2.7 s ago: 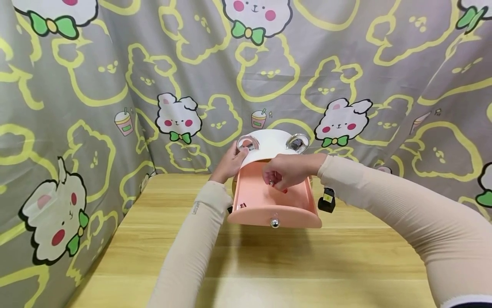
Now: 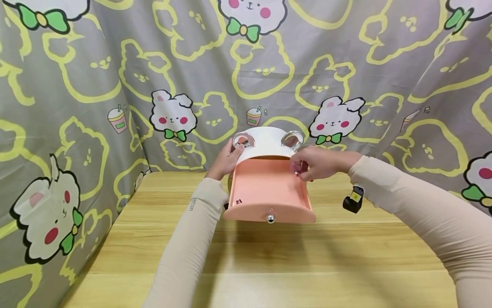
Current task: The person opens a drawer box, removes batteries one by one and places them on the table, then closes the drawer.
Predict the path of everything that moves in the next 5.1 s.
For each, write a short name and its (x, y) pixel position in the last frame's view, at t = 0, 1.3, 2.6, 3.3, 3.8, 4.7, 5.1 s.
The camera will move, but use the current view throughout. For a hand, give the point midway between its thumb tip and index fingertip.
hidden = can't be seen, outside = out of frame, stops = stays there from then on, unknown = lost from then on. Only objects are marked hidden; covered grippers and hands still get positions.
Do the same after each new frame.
red battery: (301, 175) (319, 180) (331, 191) (336, 201) (334, 205) (333, 216) (335, 219)
right hand: (299, 177) (317, 179) (328, 189) (333, 198) (332, 204) (331, 214) (333, 217)

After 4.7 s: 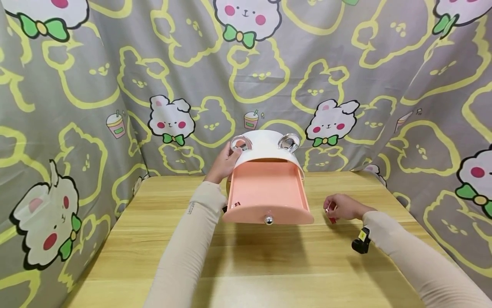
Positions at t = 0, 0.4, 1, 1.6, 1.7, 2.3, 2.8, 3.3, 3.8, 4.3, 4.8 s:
right hand: (328, 215) (330, 218) (332, 221) (332, 223) (332, 223) (332, 223) (332, 223) (332, 223) (333, 220) (332, 210) (336, 195)

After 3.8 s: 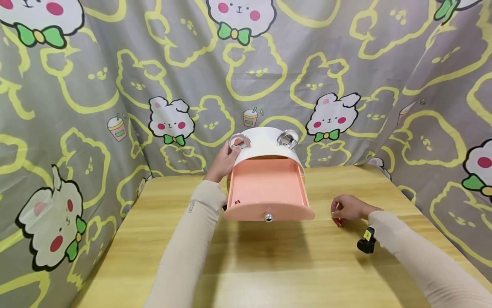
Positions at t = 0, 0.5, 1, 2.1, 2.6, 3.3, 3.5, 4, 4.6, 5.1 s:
right hand: (335, 216) (334, 206) (337, 191) (313, 168) (294, 168) (272, 189) (271, 196) (268, 207) (277, 216) (277, 217)

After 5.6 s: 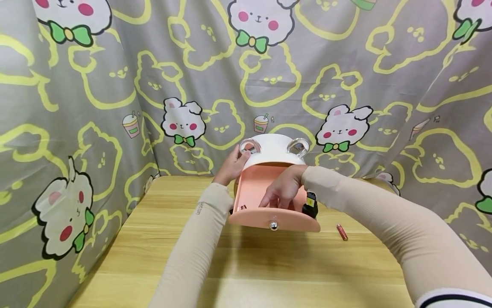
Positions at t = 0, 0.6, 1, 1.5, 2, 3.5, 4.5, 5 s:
right hand: (273, 223) (288, 224) (283, 226) (282, 224) (269, 195) (270, 188) (292, 214) (286, 214)

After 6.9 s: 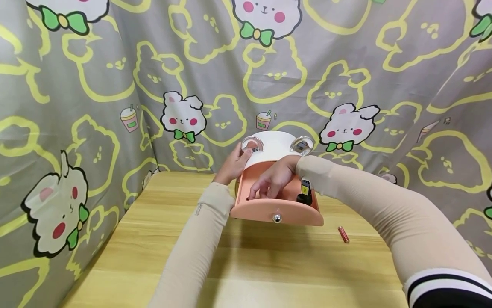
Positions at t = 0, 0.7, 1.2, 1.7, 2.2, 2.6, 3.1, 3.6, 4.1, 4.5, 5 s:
red battery: (249, 198) (258, 190) (258, 186) (261, 183) (264, 185) (264, 182) (266, 177) (272, 173) (287, 168) (302, 169) (323, 177)
right hand: (260, 207) (260, 203) (259, 194) (263, 188) (265, 191) (265, 187) (267, 181) (274, 176) (287, 171) (303, 172) (323, 179)

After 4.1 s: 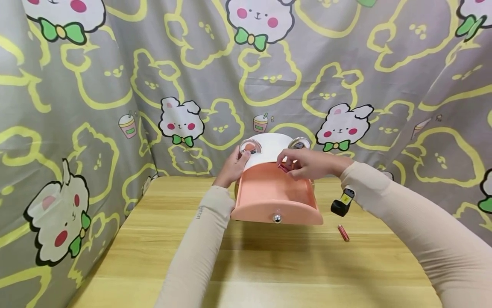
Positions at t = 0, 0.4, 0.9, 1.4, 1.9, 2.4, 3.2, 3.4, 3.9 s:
red battery: (284, 169) (299, 169) (320, 176) (333, 188) (340, 200) (344, 211) (349, 224) stops
right hand: (284, 171) (300, 172) (320, 178) (334, 191) (341, 202) (345, 212) (350, 226) stops

